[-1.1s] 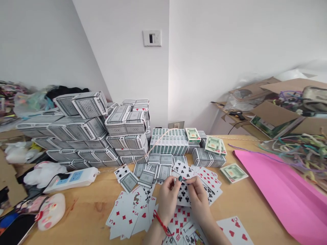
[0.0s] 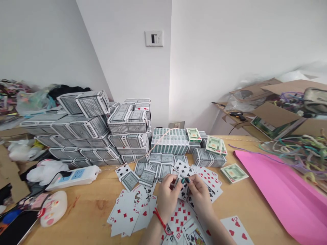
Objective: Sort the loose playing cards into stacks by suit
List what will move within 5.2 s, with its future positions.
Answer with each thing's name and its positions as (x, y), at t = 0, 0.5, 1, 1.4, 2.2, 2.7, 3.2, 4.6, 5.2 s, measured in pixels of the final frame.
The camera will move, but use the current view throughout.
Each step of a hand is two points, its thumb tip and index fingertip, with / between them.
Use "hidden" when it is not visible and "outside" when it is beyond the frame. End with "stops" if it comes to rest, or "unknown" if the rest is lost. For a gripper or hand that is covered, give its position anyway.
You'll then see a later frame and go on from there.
folded clubs playing cards: (183, 189) (181, 181) (184, 187) (181, 189) (181, 184) (182, 184) (183, 186) (183, 193) (182, 191)
left hand: (181, 182)/(180, 183) (177, 180)/(176, 183) (181, 185)/(181, 185) (179, 182)/(178, 188) (175, 177)/(180, 179) (178, 182)/(178, 187) (176, 181)/(180, 183) (177, 186)/(182, 189) (182, 182)/(179, 186)

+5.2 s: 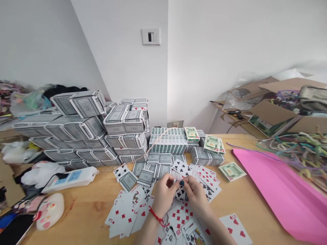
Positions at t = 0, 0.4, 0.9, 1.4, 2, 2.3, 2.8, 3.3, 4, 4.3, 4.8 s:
folded clubs playing cards: (181, 191) (179, 190) (176, 186) (177, 186) (180, 188) (183, 187) (184, 183) (183, 180) (181, 184) (187, 180) (177, 181)
left hand: (181, 182)/(177, 185) (177, 180)/(174, 187) (170, 178)/(172, 177) (173, 180)/(176, 177) (174, 181)/(179, 180) (174, 182)/(178, 180) (167, 178)/(167, 175) (177, 189)/(178, 194) (181, 190)/(175, 169) (175, 187)/(172, 171) (176, 189)/(178, 174)
right hand: (183, 181)/(182, 188) (183, 179)/(184, 188) (178, 183)/(179, 181) (183, 182)/(179, 178) (185, 180)/(178, 182) (185, 178)/(175, 185) (187, 177)/(179, 185) (187, 178)/(185, 183) (185, 183)/(178, 175) (190, 177)/(185, 171) (183, 182)/(184, 171)

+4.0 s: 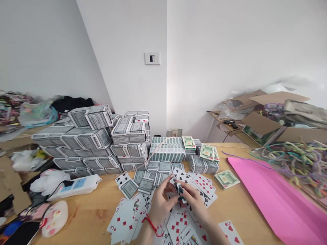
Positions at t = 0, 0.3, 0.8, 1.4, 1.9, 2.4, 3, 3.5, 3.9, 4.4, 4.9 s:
folded clubs playing cards: (179, 190) (185, 186) (176, 188) (177, 189) (177, 190) (178, 188) (179, 187) (185, 184) (184, 187) (180, 189) (180, 187)
left hand: (178, 196)/(173, 176) (174, 194)/(171, 178) (174, 195)/(176, 181) (176, 199)/(177, 180) (177, 197)/(178, 180) (178, 197)/(179, 180) (179, 198)/(180, 181) (179, 192)/(178, 184) (176, 189)/(178, 189) (180, 195)/(184, 191) (179, 196)/(180, 185)
right hand: (182, 189)/(176, 182) (187, 184)/(183, 178) (181, 188)/(182, 179) (182, 187)/(183, 179) (181, 189)/(181, 178) (181, 189)/(180, 179) (181, 189)/(183, 179) (185, 187)/(189, 175) (180, 195)/(186, 176) (177, 202)/(180, 181) (181, 193)/(182, 178)

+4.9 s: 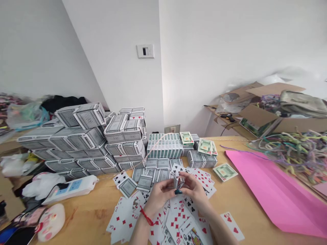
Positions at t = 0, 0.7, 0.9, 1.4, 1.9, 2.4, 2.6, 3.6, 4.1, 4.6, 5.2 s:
folded clubs playing cards: (178, 183) (180, 186) (179, 184) (178, 184) (178, 185) (177, 182) (177, 183) (172, 187) (176, 178) (162, 171) (162, 171)
clubs playing card: (177, 169) (177, 169) (177, 169) (177, 169) (177, 169) (177, 169) (177, 169) (177, 169) (177, 169) (177, 169) (176, 180)
left hand: (178, 192)/(178, 181) (181, 199)/(180, 181) (178, 196)/(177, 177) (176, 192)/(175, 177) (176, 194)/(176, 177) (174, 191)/(176, 175) (174, 192)/(176, 176) (167, 183)/(168, 194) (173, 183)/(170, 196) (159, 175)/(164, 179) (167, 179)/(166, 179)
right hand: (180, 190)/(180, 174) (185, 190)/(182, 169) (186, 185)/(180, 171) (182, 180)/(178, 186) (182, 181)/(181, 190) (179, 186)/(176, 178) (179, 186)/(175, 179) (176, 188)/(175, 194) (182, 181)/(179, 183) (186, 182)/(185, 171) (180, 187)/(183, 174)

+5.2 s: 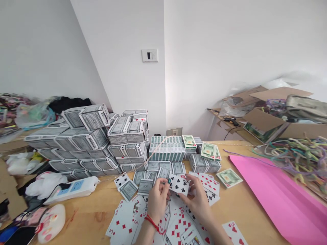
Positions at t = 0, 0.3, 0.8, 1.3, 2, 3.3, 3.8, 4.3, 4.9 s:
clubs playing card: (179, 184) (175, 182) (172, 179) (173, 181) (168, 180) (171, 185) (171, 186) (172, 186) (188, 186)
diamonds playing card: (205, 181) (205, 181) (203, 179) (190, 188) (178, 181) (180, 187) stops
left hand: (169, 183)/(168, 183) (166, 182)/(166, 182) (165, 182)/(164, 183) (165, 181)/(164, 179) (168, 182)/(166, 175) (173, 187)/(174, 186) (174, 188)/(175, 185) (173, 187)/(176, 184) (176, 188)/(180, 184)
right hand: (182, 192)/(186, 178) (186, 189)/(189, 179) (196, 184)/(196, 179) (197, 184)/(193, 179) (187, 189)/(182, 191) (186, 184)/(184, 186) (186, 185)/(185, 187) (187, 184)/(185, 184) (186, 186)/(188, 192)

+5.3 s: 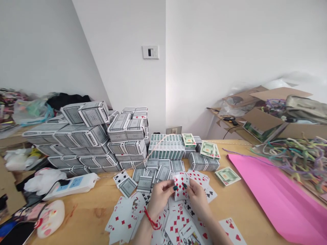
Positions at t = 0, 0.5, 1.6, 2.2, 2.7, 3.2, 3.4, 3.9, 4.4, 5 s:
clubs playing card: (188, 182) (187, 182) (182, 188) (182, 188) (180, 189) (181, 187) (179, 186) (182, 190) hidden hidden
diamonds playing card: (180, 187) (180, 187) (175, 189) (175, 189) (173, 188) (175, 181) (175, 180) (177, 189) (178, 189) (170, 187)
left hand: (178, 187)/(179, 182) (177, 186)/(178, 186) (166, 184)/(169, 190) (169, 182)/(171, 188) (166, 182)/(168, 181) (180, 194)/(184, 188) (176, 190)/(179, 187) (170, 187)/(172, 187) (174, 189)/(175, 192) (176, 186)/(171, 190)
right hand: (186, 185)/(190, 192) (185, 185)/(192, 192) (175, 192)/(180, 196) (175, 193)/(183, 197) (181, 194)/(184, 199) (180, 193)/(183, 197) (180, 191)/(184, 197) (181, 192)/(182, 195) (180, 190)/(186, 195) (177, 195)/(180, 199)

